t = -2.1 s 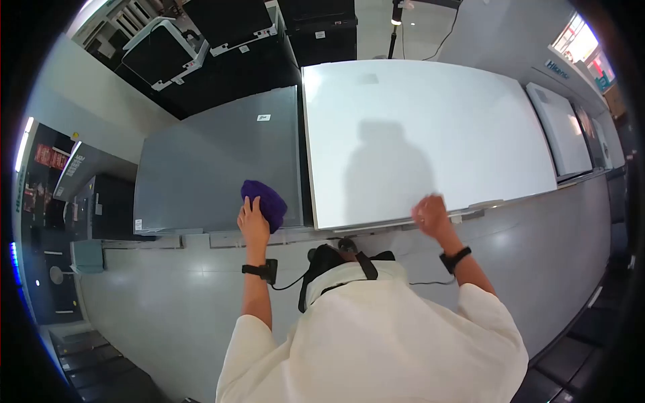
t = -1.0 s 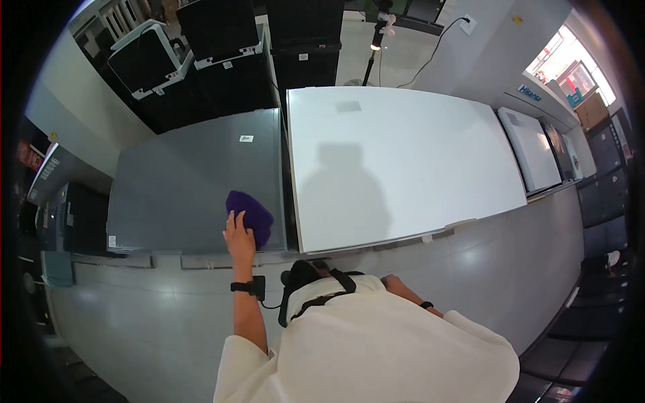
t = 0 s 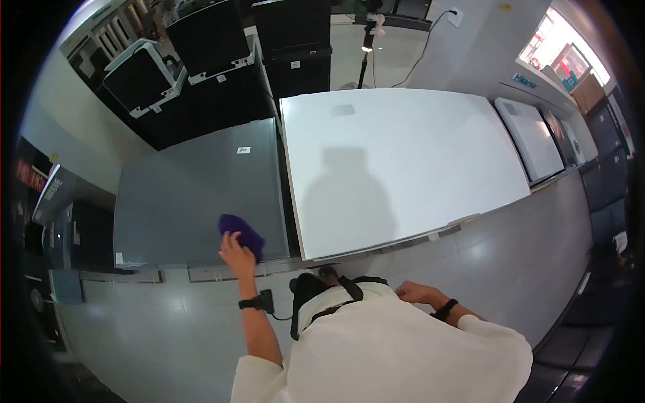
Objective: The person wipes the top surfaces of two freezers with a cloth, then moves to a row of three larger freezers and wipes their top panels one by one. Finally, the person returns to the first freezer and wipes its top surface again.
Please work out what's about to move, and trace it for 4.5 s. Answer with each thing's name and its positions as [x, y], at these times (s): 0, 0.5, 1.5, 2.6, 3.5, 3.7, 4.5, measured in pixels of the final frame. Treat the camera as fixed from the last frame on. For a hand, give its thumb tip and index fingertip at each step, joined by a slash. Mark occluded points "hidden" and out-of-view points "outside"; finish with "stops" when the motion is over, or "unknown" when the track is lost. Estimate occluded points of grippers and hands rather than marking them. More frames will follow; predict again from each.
purple cloth: [243, 236] [253, 228] [234, 209] [223, 221] [222, 228] [220, 226] [226, 224]
left hand: [242, 247]/[237, 231] [251, 240]/[244, 225] [244, 290]/[251, 288] [250, 292]/[253, 288] [249, 294]/[252, 293] [251, 289]/[255, 288] [247, 301]/[250, 299]
right hand: [393, 302]/[392, 301] [367, 259]/[363, 255] [242, 222]/[231, 202] [234, 235]/[222, 218] [238, 241]/[220, 223] [233, 236]/[219, 221] [238, 238]/[228, 223]

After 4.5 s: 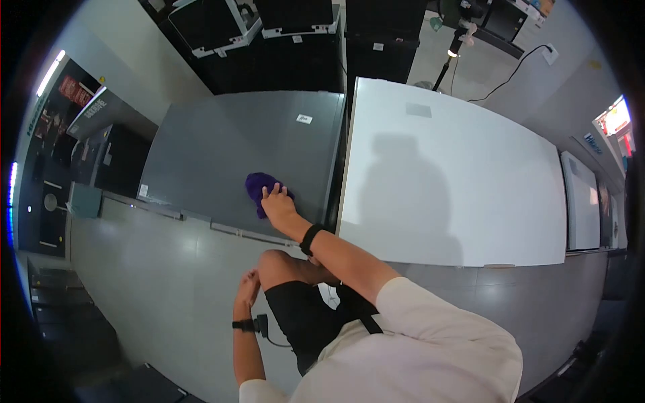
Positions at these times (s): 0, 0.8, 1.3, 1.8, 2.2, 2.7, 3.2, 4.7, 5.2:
purple cloth: [264, 189] [287, 191] [306, 207] [294, 205] [247, 205] [299, 204] [294, 208] [155, 177] [149, 171]
left hand: [260, 272]/[263, 271] [265, 276]/[269, 276] [321, 230]/[310, 197] [296, 220]/[276, 198] [254, 216]/[232, 203] [310, 230]/[299, 209] [288, 237]/[283, 217] [154, 192]/[147, 179] [147, 185]/[144, 175]
right hand: [273, 207]/[266, 188] [301, 206]/[295, 191] [321, 222]/[313, 202] [321, 224]/[310, 196] [320, 224]/[315, 214] [320, 225]/[324, 217] [307, 226]/[318, 214] [163, 190]/[167, 185] [149, 185]/[156, 183]

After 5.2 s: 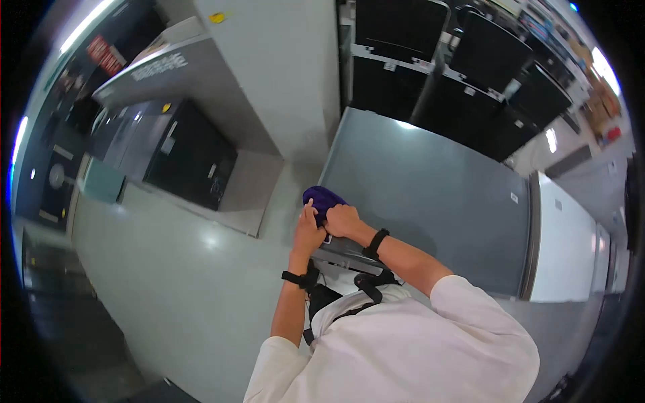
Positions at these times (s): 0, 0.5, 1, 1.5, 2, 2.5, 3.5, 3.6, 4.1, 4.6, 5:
purple cloth: [324, 203] [328, 206] [349, 206] [383, 200] [421, 230] [451, 252] [325, 231] [322, 230] [354, 250] [479, 272] [469, 258]
left hand: [320, 224]/[313, 206] [320, 234]/[319, 211] [346, 230]/[348, 202] [378, 220]/[378, 195] [413, 250]/[419, 228] [437, 275]/[446, 261] [295, 258]/[303, 241] [294, 261]/[305, 243] [323, 231]/[323, 226] [322, 206]/[307, 199] [322, 205]/[307, 200]
right hand: [326, 224]/[335, 222] [323, 226]/[335, 223] [463, 273]/[472, 282] [471, 283]/[468, 293] [470, 280]/[467, 290] [470, 278]/[468, 290] [301, 244]/[301, 223] [300, 252]/[298, 224] [350, 253]/[345, 236] [482, 272]/[488, 261] [458, 251]/[471, 247]

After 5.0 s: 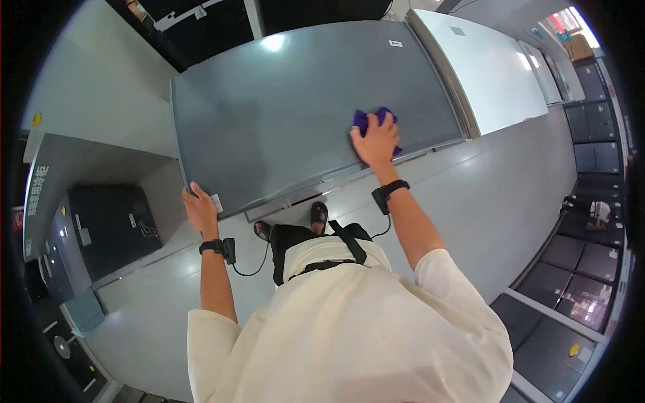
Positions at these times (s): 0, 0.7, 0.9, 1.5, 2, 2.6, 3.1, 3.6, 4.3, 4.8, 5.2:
purple cloth: [375, 128] [231, 168] [273, 139] [362, 137] [300, 174] [351, 142] [264, 179] [352, 164] [245, 193] [334, 149] [282, 141]
left hand: [193, 183]/[185, 188] [187, 188]/[184, 188] [188, 188]/[185, 191] [189, 190]/[187, 192] [194, 187]/[191, 190] [206, 187]/[191, 183] [194, 186]/[187, 190] stops
right hand: [357, 129]/[371, 116] [215, 184]/[205, 163] [259, 151]/[258, 131] [345, 132]/[360, 119] [295, 185]/[296, 163] [348, 134]/[365, 115] [255, 187]/[247, 167] [362, 175]/[360, 150] [234, 205]/[227, 185] [336, 146]/[338, 129] [269, 148]/[268, 123]

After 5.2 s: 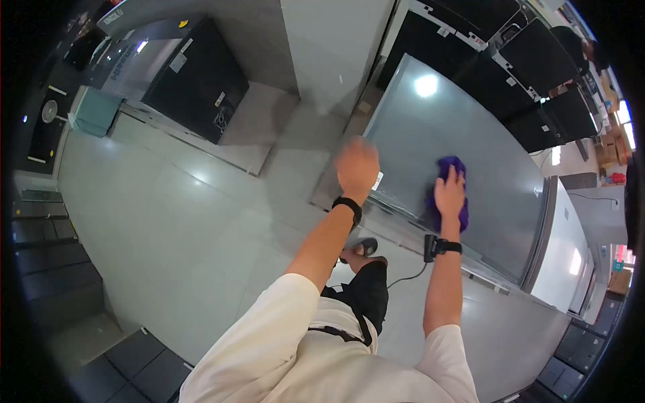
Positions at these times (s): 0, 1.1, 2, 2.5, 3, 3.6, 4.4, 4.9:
purple cloth: [451, 189] [346, 139] [168, 92] [133, 89] [160, 45] [151, 71] [151, 54] [167, 48]
left hand: [370, 148]/[356, 142] [267, 201]/[267, 199] [169, 99]/[175, 96] [140, 102]/[133, 101] [135, 110]/[141, 116] [137, 120]/[147, 123] [129, 107]/[140, 111] [134, 112]/[145, 119]
right hand: [440, 184]/[454, 168] [350, 130]/[344, 122] [165, 91]/[173, 80] [127, 90]/[129, 86] [154, 45]/[155, 44] [146, 76]/[145, 76] [147, 56]/[146, 55] [166, 51]/[161, 52]

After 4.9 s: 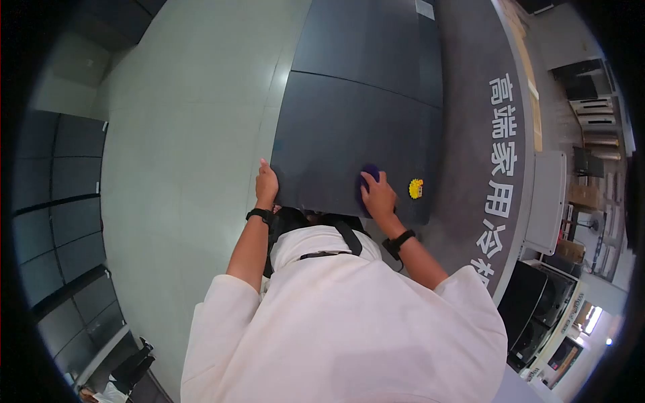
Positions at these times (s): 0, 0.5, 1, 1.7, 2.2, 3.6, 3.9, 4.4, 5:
purple cloth: [368, 187] [302, 141] [420, 161] [289, 194] [364, 117] [312, 170] [285, 144] [356, 174] [300, 192]
right hand: [363, 187]/[364, 173] [298, 138]/[298, 129] [423, 144]/[429, 142] [285, 195]/[293, 187] [365, 99]/[377, 95] [305, 160]/[310, 148] [278, 133]/[285, 121] [355, 166]/[366, 147] [295, 184]/[303, 166]

